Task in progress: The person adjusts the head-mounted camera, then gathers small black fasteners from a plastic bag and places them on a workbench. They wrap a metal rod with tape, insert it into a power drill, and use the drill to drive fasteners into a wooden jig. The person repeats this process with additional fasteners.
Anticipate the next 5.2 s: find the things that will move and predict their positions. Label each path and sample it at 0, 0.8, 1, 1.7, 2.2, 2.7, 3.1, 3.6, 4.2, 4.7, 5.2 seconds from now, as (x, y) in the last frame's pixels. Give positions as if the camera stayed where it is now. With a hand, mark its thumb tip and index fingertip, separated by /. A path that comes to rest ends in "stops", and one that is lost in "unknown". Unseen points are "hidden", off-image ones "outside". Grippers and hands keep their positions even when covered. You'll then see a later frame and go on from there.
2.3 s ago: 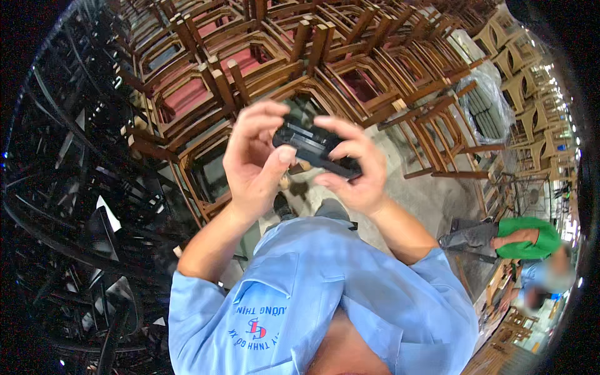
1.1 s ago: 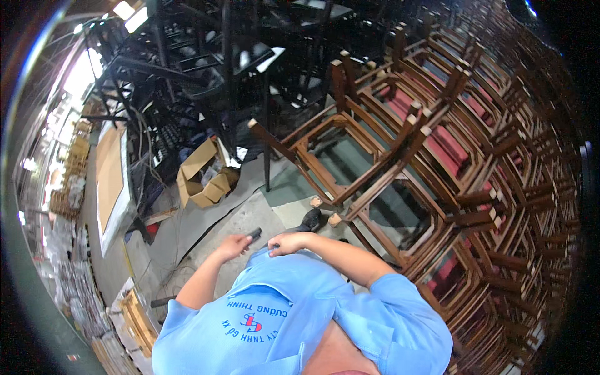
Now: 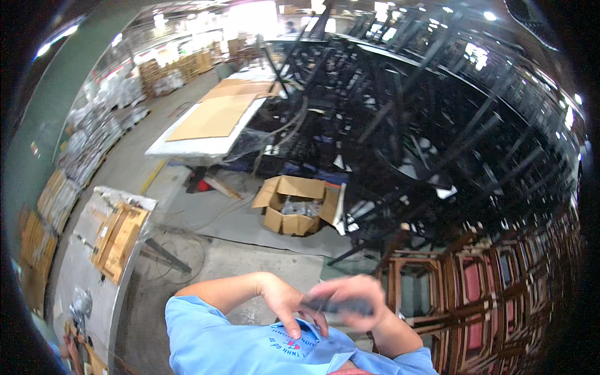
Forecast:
small black device: (339, 306) (240, 296) (234, 279) (67, 265) stops
left hand: (295, 340)/(321, 333) (196, 258)/(202, 252) (188, 234)/(193, 226) (155, 268)/(157, 272) (130, 276)/(130, 278) (112, 278)/(104, 273) (111, 276)/(109, 271) (113, 277)/(110, 272) (102, 285)/(100, 285) (84, 296)/(84, 296) (97, 310)/(96, 312)
right hand: (336, 318)/(332, 300) (193, 260)/(185, 260) (187, 233)/(177, 235) (189, 249)/(189, 251) (130, 239)/(131, 239) (132, 250)/(134, 250) stops

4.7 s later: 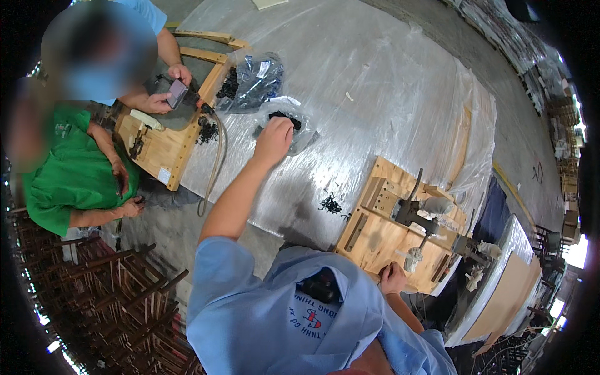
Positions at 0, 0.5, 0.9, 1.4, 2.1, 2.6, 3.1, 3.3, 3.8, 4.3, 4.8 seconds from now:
left hand: (291, 130)/(290, 127) (278, 129)/(274, 118) (278, 126)/(273, 122) (274, 131)/(272, 128) (276, 121)/(275, 118) (271, 114)/(272, 117) (271, 118)/(271, 120) (272, 119)/(272, 122) (268, 114)/(270, 115) (265, 112)/(268, 115) (269, 113)/(273, 113)
right hand: (388, 267)/(390, 267) (385, 267)/(387, 269) (382, 267)/(384, 269) (383, 267)/(384, 269) (386, 264)/(387, 268) (425, 194)/(425, 196) (417, 197)/(422, 198) (416, 199)/(417, 196) (420, 198)/(417, 198) (404, 238)/(409, 238) (399, 237)/(399, 237)

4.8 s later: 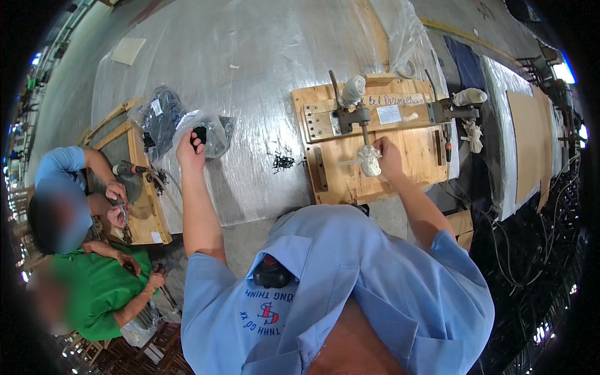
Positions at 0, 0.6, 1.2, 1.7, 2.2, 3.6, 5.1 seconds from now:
handful of black screws: (197, 140) (267, 154) (283, 159) (272, 157) stops
left hand: (187, 131)/(191, 129) (273, 149)/(273, 149) (275, 156)/(281, 148) (293, 179)/(296, 173) (294, 175)/(297, 167) (212, 133)/(205, 130) (208, 133)/(205, 129)
right hand: (374, 146)/(376, 147) (290, 156)/(291, 152) (301, 162)/(301, 156) (290, 148)/(288, 143) (284, 146)/(284, 142) (313, 177)/(313, 173) (308, 173)/(310, 174)

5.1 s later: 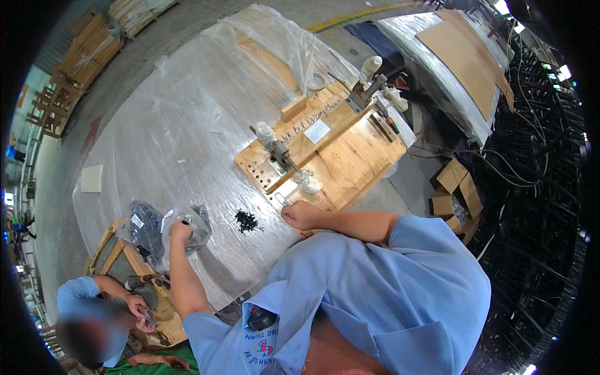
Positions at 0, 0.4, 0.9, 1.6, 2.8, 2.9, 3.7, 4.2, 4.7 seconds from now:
power drill with long metal bit: (387, 117) (387, 117) (387, 117) (387, 117) (387, 117) (387, 117) (387, 117) (371, 114) (404, 115)
handful of black screws: hidden hidden (189, 232) (183, 237) (239, 219) (242, 221) (242, 221) hidden hidden
left hand: (189, 226)/(186, 224) (192, 225)/(190, 222) (190, 227)/(188, 225) (185, 233)/(183, 231) (236, 218)/(233, 215) (230, 214)/(228, 215) (309, 113)/(308, 116) (302, 109)/(297, 106) (297, 104)/(294, 102)
right hand: (284, 218)/(286, 218) (287, 218)/(286, 216) (288, 218)/(289, 218) (288, 216)/(289, 214) (294, 223)/(292, 221) (296, 224)/(296, 222) (366, 95)/(367, 96) (347, 94)/(348, 93) (377, 91)/(375, 100)

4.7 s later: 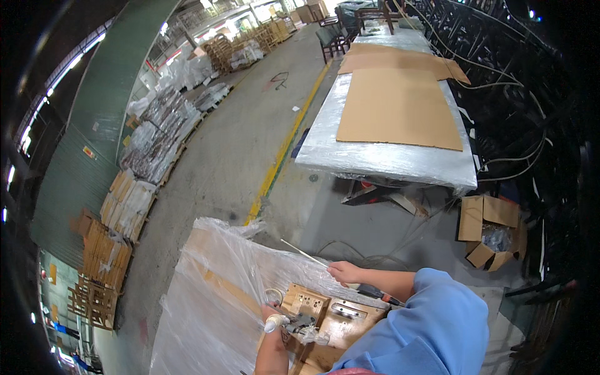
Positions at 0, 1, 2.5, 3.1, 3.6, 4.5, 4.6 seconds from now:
roll of masking tape: (272, 298) (201, 323) (496, 222) (484, 160) (469, 162) (450, 162) (449, 162)
power drill with long metal bit: (361, 287) outside (501, 258) (488, 206) (470, 210) (461, 206) (460, 207)
left hand: (278, 307)/(276, 304) (207, 322)/(211, 312) (491, 233)/(492, 230) (468, 172)/(473, 175) (459, 187)/(464, 184) (445, 196)/(443, 192) (444, 197)/(441, 193)
right hand: (328, 270)/(333, 276) (419, 357)/(415, 361) (489, 240)/(483, 247) (482, 196)/(478, 196) (460, 200)/(458, 199) (452, 194)/(455, 195) (452, 195)/(454, 198)

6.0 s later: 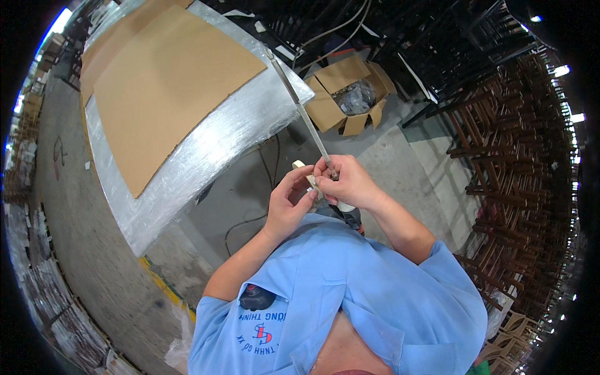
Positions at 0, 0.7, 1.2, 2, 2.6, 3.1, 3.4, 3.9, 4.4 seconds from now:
roll of masking tape: (306, 175) (305, 175) (307, 174) (281, 165) (268, 153) (266, 151) stops
power drill with long metal bit: (341, 193) (341, 196) (340, 196) (336, 196) (335, 203) (332, 200) stops
left hand: (313, 192)/(311, 168) (308, 190)/(308, 180) (310, 188)/(309, 181) (275, 164)/(277, 165) (255, 149)/(257, 151) (251, 149)/(254, 143) stops
right hand: (317, 183)/(320, 183) (316, 184)/(319, 185) (316, 184)/(318, 185) (319, 172)/(312, 177) (310, 182)/(312, 194) (311, 184)/(302, 184) (308, 186)/(300, 183) (306, 186)/(309, 186) (304, 189)/(309, 190)

